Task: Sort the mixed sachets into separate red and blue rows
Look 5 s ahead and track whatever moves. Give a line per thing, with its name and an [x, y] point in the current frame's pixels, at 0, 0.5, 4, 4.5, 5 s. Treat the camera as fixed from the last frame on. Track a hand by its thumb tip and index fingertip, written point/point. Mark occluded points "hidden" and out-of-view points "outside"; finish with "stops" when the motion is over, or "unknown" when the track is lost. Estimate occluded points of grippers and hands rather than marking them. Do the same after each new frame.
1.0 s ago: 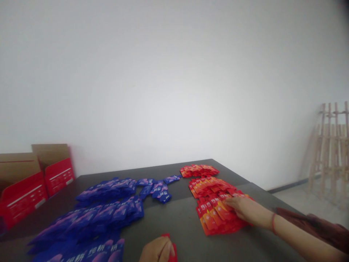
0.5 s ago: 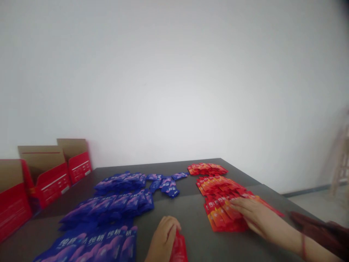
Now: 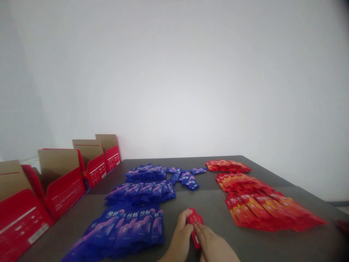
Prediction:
red and orange sachet: [195, 226] [203, 217] hidden hidden hidden
blue sachet: hidden hidden hidden [193, 192] [197, 217]
small bunch of blue sachets: [189, 180] [189, 180] [188, 184] [189, 184] [196, 184]
left hand: [189, 227]/[192, 213] [196, 204]/[192, 207] unknown
right hand: [203, 251]/[188, 228] [208, 212]/[204, 217] [175, 176]/[175, 173] [190, 187]/[188, 192] [200, 199]/[195, 192]

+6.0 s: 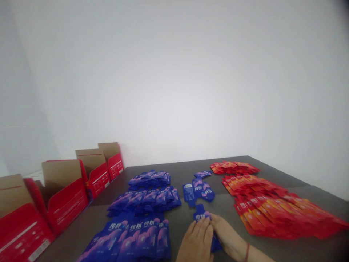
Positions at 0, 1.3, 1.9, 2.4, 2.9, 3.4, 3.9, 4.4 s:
blue sachet: [205, 226] [114, 244] [114, 241] hidden hidden hidden hidden hidden
blue sachet: [189, 194] [189, 194] [189, 194] [187, 191] [188, 197] [200, 210] [212, 233] [213, 231]
left hand: [214, 250]/[215, 228] [131, 218]/[148, 206] outside/[127, 239] unknown
right hand: [202, 218]/[200, 222] [204, 236]/[192, 227] [202, 233]/[193, 217] [189, 200]/[186, 193] [201, 208]/[196, 205] [207, 209]/[204, 213] [214, 207]/[207, 207] [212, 212]/[206, 212]

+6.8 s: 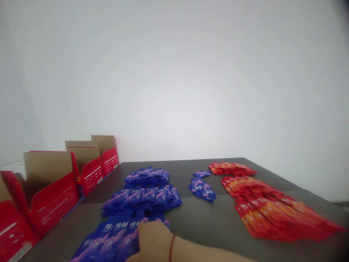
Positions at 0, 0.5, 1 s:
small bunch of blue sachets: [202, 189] [197, 186] [200, 216]
right hand: outside/[141, 231] [193, 194]/[195, 181] [214, 240]/[199, 214]

